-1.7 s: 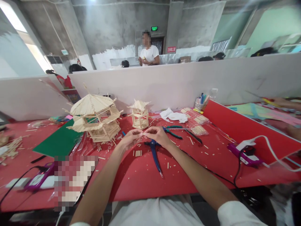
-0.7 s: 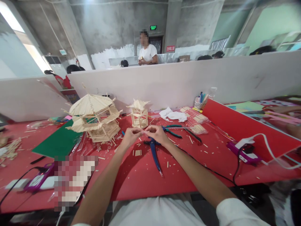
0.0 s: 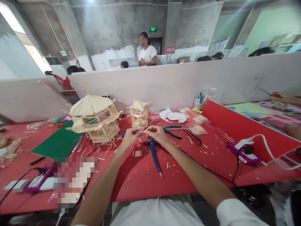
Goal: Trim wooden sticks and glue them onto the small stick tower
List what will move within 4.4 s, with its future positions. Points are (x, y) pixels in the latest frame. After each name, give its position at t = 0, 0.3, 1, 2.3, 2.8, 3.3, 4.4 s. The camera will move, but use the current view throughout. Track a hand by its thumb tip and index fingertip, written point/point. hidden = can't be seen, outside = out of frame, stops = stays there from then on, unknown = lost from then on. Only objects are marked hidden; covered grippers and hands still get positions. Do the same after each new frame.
blue-handled cutters: (153, 148) (153, 148) (153, 148) (153, 148) (152, 146) (145, 135) (143, 135)
short wooden stick: (143, 131) (143, 132) (144, 131) (139, 130) (134, 127) stops
left hand: (144, 132)/(145, 131) (143, 133)/(143, 132) (146, 134)/(145, 133) (140, 131)/(140, 131) (136, 128)/(136, 128) (133, 125)/(132, 124) (135, 126)/(135, 126)
right hand: (145, 132)/(146, 132) (145, 133)/(145, 133) (145, 133)/(145, 133) (151, 141)/(153, 136) (153, 155)/(155, 141) (145, 138)/(142, 134) (143, 138)/(140, 133)

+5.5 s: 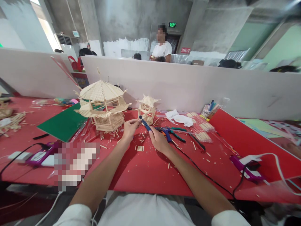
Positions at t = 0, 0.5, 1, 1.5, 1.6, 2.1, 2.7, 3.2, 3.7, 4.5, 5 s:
blue-handled cutters: (148, 128) (149, 129) (148, 128) (149, 127) (150, 128) (155, 138) (157, 144) stops
short wooden stick: (140, 121) (141, 121) (140, 121) (140, 119) (139, 118) (142, 122) (143, 126) (142, 125) (142, 125) (148, 126) (150, 126)
left hand: (142, 120)/(141, 120) (142, 121)/(141, 121) (142, 121)/(141, 121) (141, 119)/(140, 119) (140, 118)/(139, 118) (144, 123)/(143, 123) (145, 128)/(144, 129) (143, 127)/(143, 128) (143, 126)/(143, 126) (148, 126)/(148, 127) (150, 128)/(150, 128)
right hand: (150, 131)/(146, 125) (150, 132)/(149, 127) (150, 132)/(149, 128) (151, 130)/(151, 129) (153, 130)/(153, 131) (156, 140)/(161, 138) (157, 137)/(160, 133) (152, 127)/(150, 128) (149, 127)/(147, 127) (156, 129)/(154, 127) (157, 127)/(157, 127)

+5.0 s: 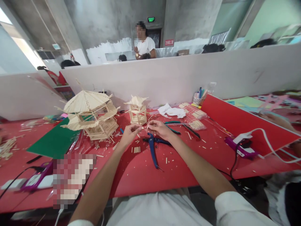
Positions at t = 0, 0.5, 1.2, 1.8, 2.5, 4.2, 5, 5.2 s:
left hand: (142, 128)/(142, 128) (142, 128)/(142, 128) (144, 129)/(143, 130) (144, 128)/(144, 130) (144, 128)/(143, 129) (132, 140)/(133, 140) (133, 141)/(140, 140) (133, 142)/(141, 142)

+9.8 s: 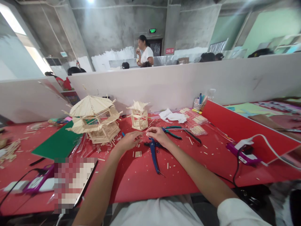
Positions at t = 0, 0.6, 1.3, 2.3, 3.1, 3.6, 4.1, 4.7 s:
left hand: (141, 140)/(144, 135) (144, 138)/(146, 135) (144, 136)/(147, 134) stops

